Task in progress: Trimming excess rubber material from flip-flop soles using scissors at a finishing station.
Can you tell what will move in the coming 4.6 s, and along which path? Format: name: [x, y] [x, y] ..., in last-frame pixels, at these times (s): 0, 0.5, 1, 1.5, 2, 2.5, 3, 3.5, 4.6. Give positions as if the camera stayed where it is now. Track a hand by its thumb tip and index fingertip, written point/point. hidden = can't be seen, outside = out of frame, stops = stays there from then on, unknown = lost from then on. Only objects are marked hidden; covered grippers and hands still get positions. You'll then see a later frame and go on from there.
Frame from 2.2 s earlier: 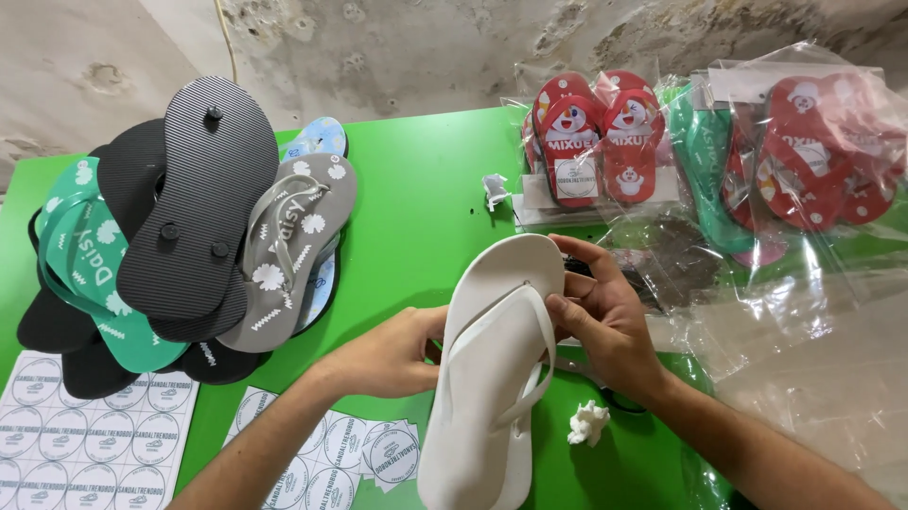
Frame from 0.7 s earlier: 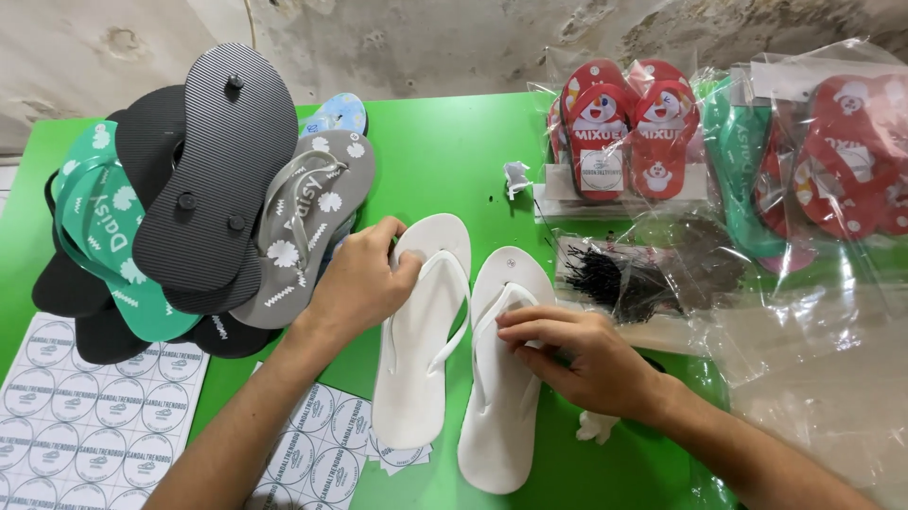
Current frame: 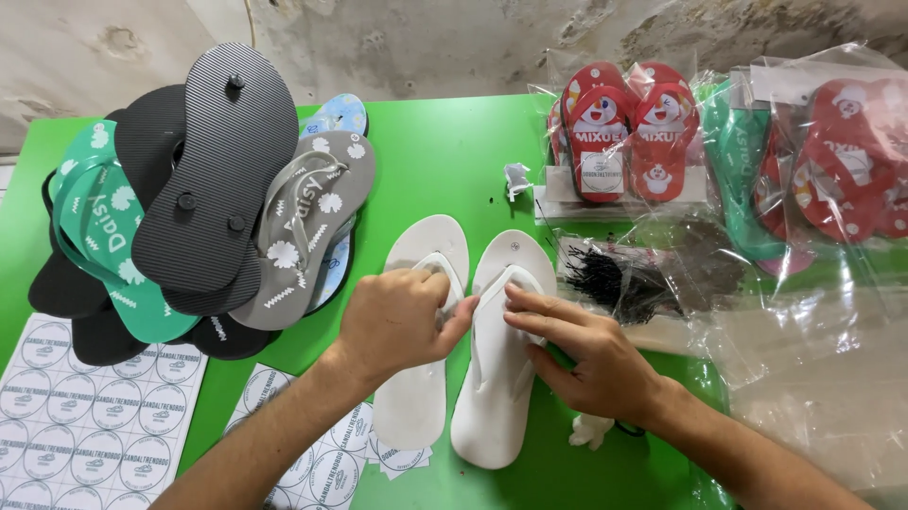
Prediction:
thin black loop tie: hidden hidden hidden hidden hidden [543, 262] [533, 300] [506, 317] [495, 304]
left hand: [472, 300]/[429, 309] [484, 300]/[469, 306] [527, 222]/[554, 215] [530, 225]/[525, 233] [507, 216]/[516, 229] [490, 225]/[510, 224] [482, 290]/[498, 292] [487, 321]/[497, 322] [440, 314]/[461, 304]
right hand: [528, 345]/[505, 320] [531, 335]/[517, 330] [578, 297]/[568, 272] [577, 284]/[577, 266] [569, 277]/[571, 275] [568, 278]/[565, 271] [589, 282]/[565, 253] [537, 337]/[522, 321] [532, 319]/[523, 322]

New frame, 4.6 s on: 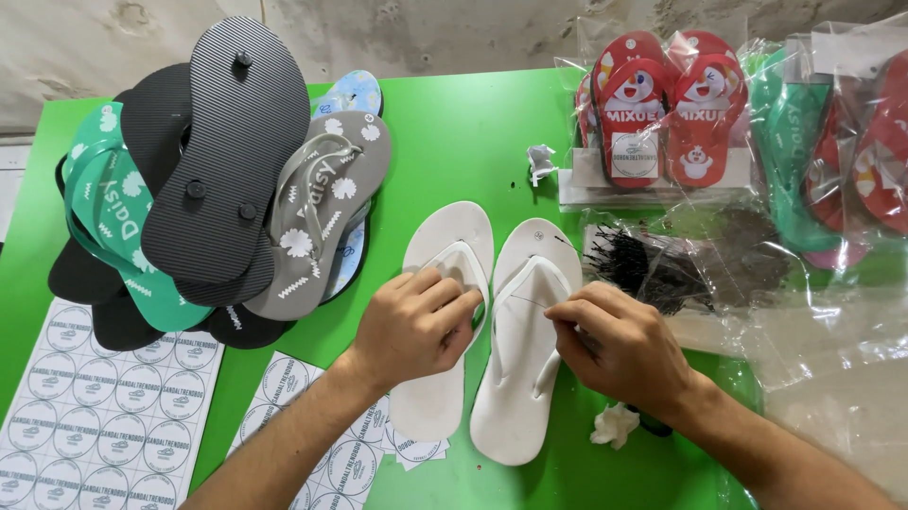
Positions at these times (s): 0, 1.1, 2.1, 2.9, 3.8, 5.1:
thin black loop tie: [516, 297] [499, 322] [499, 362] stops
left hand: [458, 306]/[480, 297] [456, 321]/[451, 321] [492, 369]/[490, 360] [487, 364]/[487, 359] stops
right hand: [556, 315]/[546, 318] [538, 331]/[527, 330] [525, 375]/[503, 366] [513, 370]/[510, 361] stops

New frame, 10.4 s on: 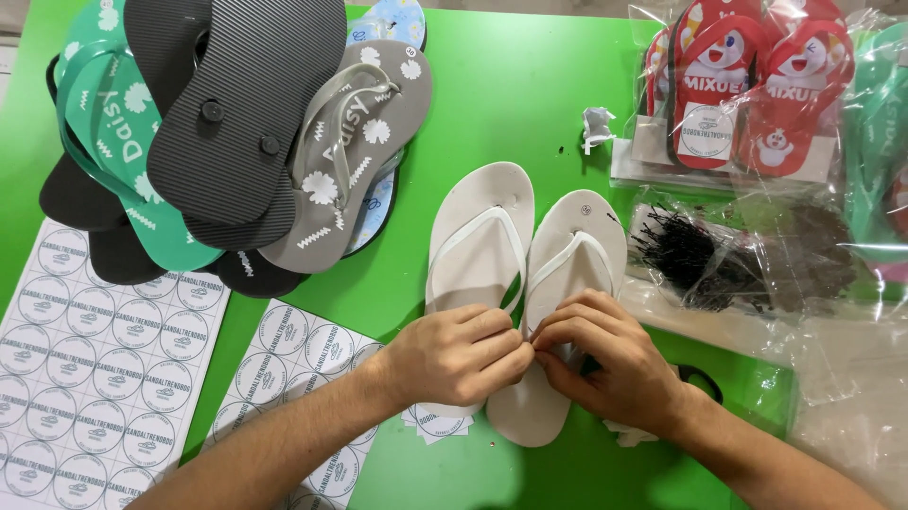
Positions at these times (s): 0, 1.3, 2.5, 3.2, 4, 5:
thin black loop tie: [532, 344] [529, 341] [534, 367] hidden hidden [513, 371]
clear plastic bag: [823, 283] [823, 283] [823, 283] [823, 283] [810, 291] [663, 230]
left hand: [529, 350]/[511, 352] [528, 340]/[523, 342] [527, 396]/[534, 358] [495, 377]/[524, 365] [508, 375]/[530, 364] [471, 323]/[519, 292]
right hand: [539, 348]/[544, 348] [537, 354]/[540, 344] [616, 303]/[616, 291] outside [754, 275]/[793, 206] [621, 423]/[598, 415]

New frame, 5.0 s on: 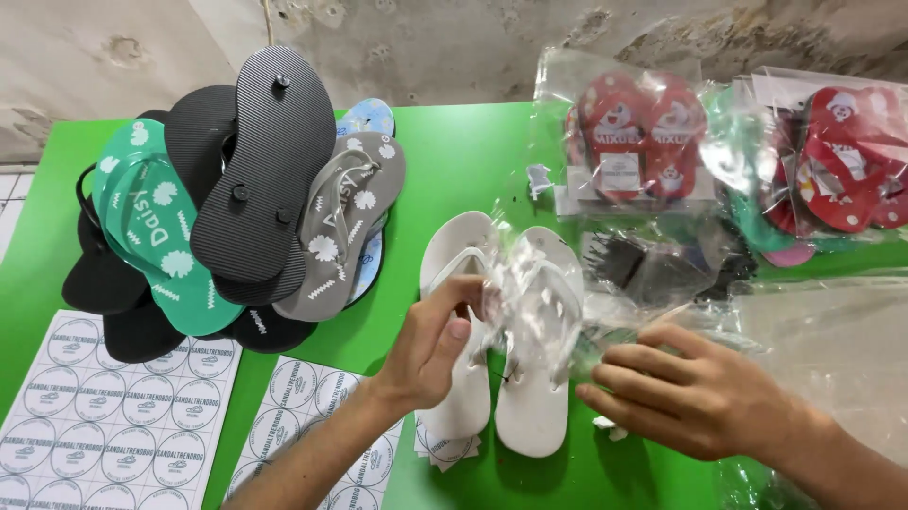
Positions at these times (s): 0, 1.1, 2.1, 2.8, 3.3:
clear plastic bag: [603, 248] [548, 312] [517, 279] [534, 276] [536, 286]
left hand: [466, 320]/[499, 300] [456, 286]/[454, 248] [418, 257]/[407, 241] [428, 261]/[393, 216] [542, 365]/[517, 293]
right hand: [601, 399]/[580, 391] [630, 400]/[614, 389] [673, 318]/[674, 308] [693, 301]/[694, 270] [691, 308]/[692, 300]

